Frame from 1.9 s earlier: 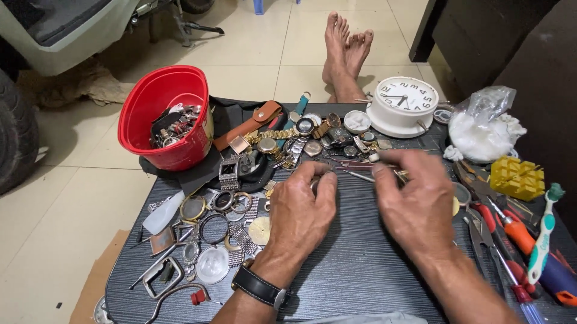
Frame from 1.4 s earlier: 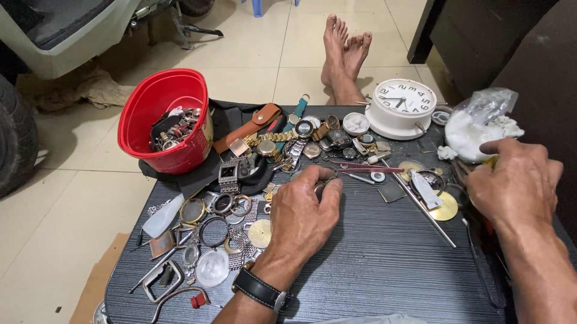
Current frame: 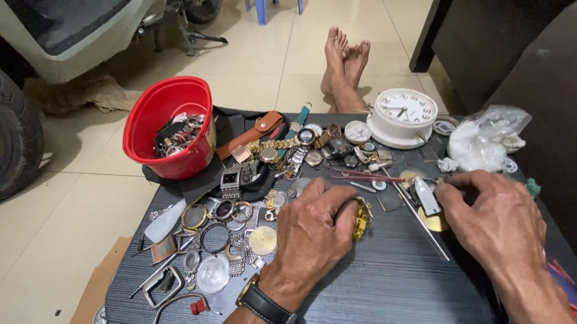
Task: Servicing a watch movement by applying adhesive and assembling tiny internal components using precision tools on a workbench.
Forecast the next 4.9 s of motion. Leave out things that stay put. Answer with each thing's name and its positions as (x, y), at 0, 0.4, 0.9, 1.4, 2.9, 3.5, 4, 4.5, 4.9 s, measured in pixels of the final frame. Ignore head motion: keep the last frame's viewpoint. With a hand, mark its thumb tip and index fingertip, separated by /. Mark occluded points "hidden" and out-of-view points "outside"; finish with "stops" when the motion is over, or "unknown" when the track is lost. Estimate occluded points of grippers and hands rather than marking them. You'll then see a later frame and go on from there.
yellow slotted watch band holder block: (361, 221) (357, 224) (352, 228) (352, 228) (352, 228) (352, 228) (352, 228) (352, 211) (346, 218)
wristwatch with thin metal link band: (360, 204) (343, 202) (345, 203) (343, 202) (339, 205) (340, 204) (337, 205) stops
white and teal toothbrush: (533, 189) (533, 189) (515, 188) (497, 186) (485, 216) stops
left hand: (352, 204)/(354, 196) (352, 200)/(343, 202) (352, 204)/(342, 206) (351, 202)/(342, 205) (342, 208)/(343, 186) (326, 207)/(330, 207) (336, 211)/(329, 208) (337, 205)/(337, 200) (337, 220)/(328, 195)
right hand: (443, 190)/(455, 190) (432, 199)/(454, 191) (481, 193)/(505, 187) (502, 207)/(488, 168) (365, 212)/(363, 193) (374, 208)/(371, 190) (371, 215)/(370, 195) (343, 226)/(364, 197) (362, 215)/(364, 195)

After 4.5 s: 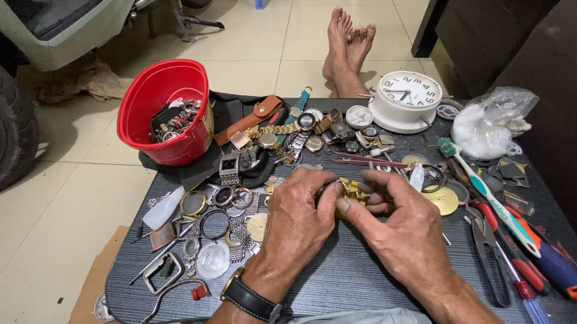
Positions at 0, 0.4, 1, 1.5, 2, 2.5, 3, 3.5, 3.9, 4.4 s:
yellow slotted watch band holder block: (352, 193) (345, 201) (347, 205) (347, 205) (347, 205) (347, 205) (344, 202) (343, 196) (342, 197) (342, 205)
wristwatch with thin metal link band: (330, 187) (332, 190) (349, 186) (351, 186) (341, 188) (341, 185) (334, 190) (338, 187) stops
left hand: (336, 188)/(336, 183) (336, 203)/(327, 178) (323, 202)/(346, 185) (328, 201)/(346, 181) (322, 192)/(327, 184) (325, 190)/(327, 179) (334, 206)/(327, 182) (324, 191)/(325, 176) (322, 185)/(324, 172) (321, 190)/(330, 181)
right hand: (342, 209)/(363, 180) (362, 199)/(364, 178) (364, 196)/(367, 176) (365, 196)/(367, 178) (367, 196)/(368, 176) (371, 194)/(371, 177) (367, 198)/(370, 179) (369, 196)/(371, 179) (365, 196)/(367, 181) (365, 199)/(368, 181)

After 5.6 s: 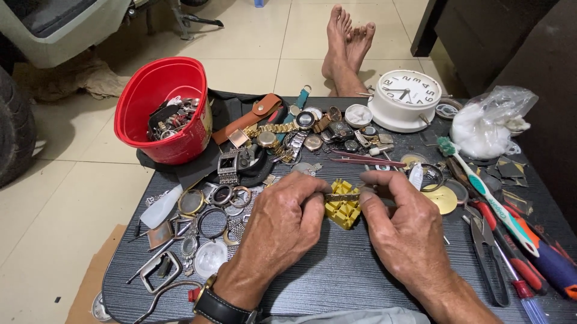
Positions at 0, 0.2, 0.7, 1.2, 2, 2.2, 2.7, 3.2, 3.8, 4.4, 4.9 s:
wristwatch with thin metal link band: (336, 197) (337, 197) (337, 196) (338, 196) (337, 197) (336, 197) (332, 197) (342, 198) (339, 199) (326, 206) (329, 201)
left hand: (315, 200)/(327, 195) (316, 202)/(328, 193) (317, 201)/(326, 191) (317, 202)/(326, 193) (318, 201)/(326, 193) (317, 201)/(325, 192) (322, 203)/(322, 197) (327, 201)/(326, 200) (329, 207)/(327, 208) (332, 208)/(326, 209) (329, 202)/(322, 208)
right hand: (366, 199)/(365, 180) (368, 197)/(367, 178) (370, 200)/(370, 178) (370, 196)/(368, 175) (365, 206)/(364, 182) (361, 202)/(363, 185) (361, 203)/(362, 187) (363, 201)/(364, 184) (361, 206)/(362, 184) (349, 202)/(350, 186) (353, 198)/(356, 184)

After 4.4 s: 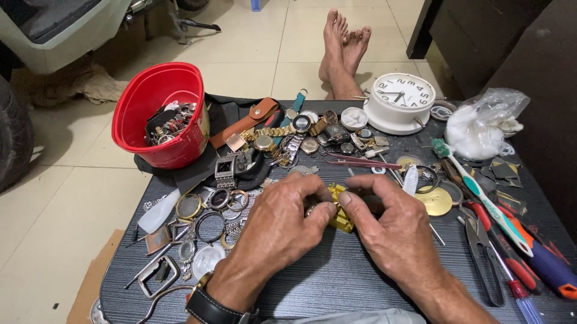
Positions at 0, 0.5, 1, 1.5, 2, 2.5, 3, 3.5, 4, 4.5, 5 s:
wristwatch with thin metal link band: (323, 207) (327, 202) (333, 200) (335, 195) (336, 195) (337, 195) (337, 196) (336, 195) (326, 199) (319, 194) (321, 198)
left hand: (329, 209)/(324, 211) (326, 204)/(319, 210) (324, 204)/(314, 212) (325, 197)/(316, 209) (326, 198)/(317, 209) (326, 195)/(317, 207) (326, 194)/(317, 206) (327, 193)/(316, 206) (320, 173)/(317, 196) (316, 199)/(311, 194) (293, 199)/(318, 190)
right hand: (346, 204)/(347, 187) (350, 200)/(353, 185) (365, 209)/(366, 181) (367, 200)/(372, 175) (371, 201)/(378, 178) (371, 199)/(374, 179) (379, 201)/(381, 172) (364, 205)/(368, 182) (364, 198)/(369, 176) (360, 203)/(363, 180) (360, 204)/(362, 181)

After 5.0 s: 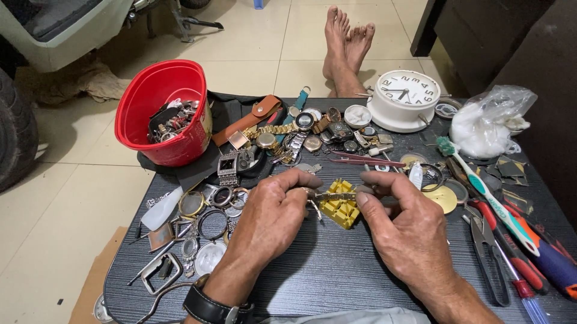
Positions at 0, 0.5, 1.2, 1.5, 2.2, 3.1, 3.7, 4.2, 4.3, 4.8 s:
left hand: (295, 198)/(320, 188) (296, 191)/(314, 182) (306, 190)/(312, 182) (308, 193)/(313, 185) (309, 203)/(314, 193) (324, 204)/(322, 193) (327, 205)/(324, 199) (323, 202)/(318, 206) (327, 200)/(318, 206) (327, 196)/(318, 202)
right hand: (362, 203)/(364, 180) (361, 203)/(363, 180) (362, 202)/(365, 180) (363, 203)/(365, 180) (362, 200)/(363, 179) (349, 203)/(350, 176) (348, 201)/(346, 186) (351, 200)/(348, 187) (350, 201)/(348, 185) (362, 202)/(366, 181)

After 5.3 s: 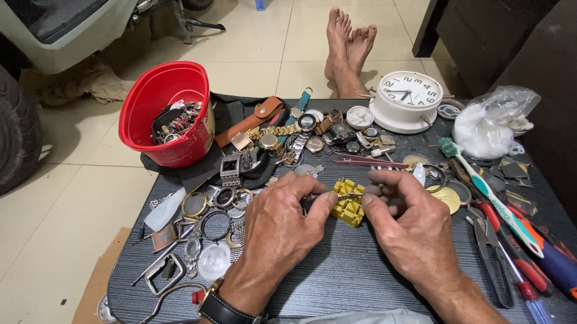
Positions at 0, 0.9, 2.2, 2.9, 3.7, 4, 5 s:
yellow slotted watch band holder block: (349, 202) (349, 202) (349, 202) (349, 202) (352, 200) (354, 194) (357, 174)
left hand: (331, 199)/(321, 201) (330, 200)/(321, 202) (331, 201)/(321, 203) (332, 205)/(322, 206) (325, 203)/(324, 195) (325, 198)/(323, 187) (354, 200)/(365, 189)
right hand: (368, 204)/(372, 180) (369, 199)/(368, 181) (374, 201)/(374, 175) (359, 195)/(370, 174) (348, 191)/(372, 173) (344, 190)/(371, 169) (367, 207)/(362, 203)

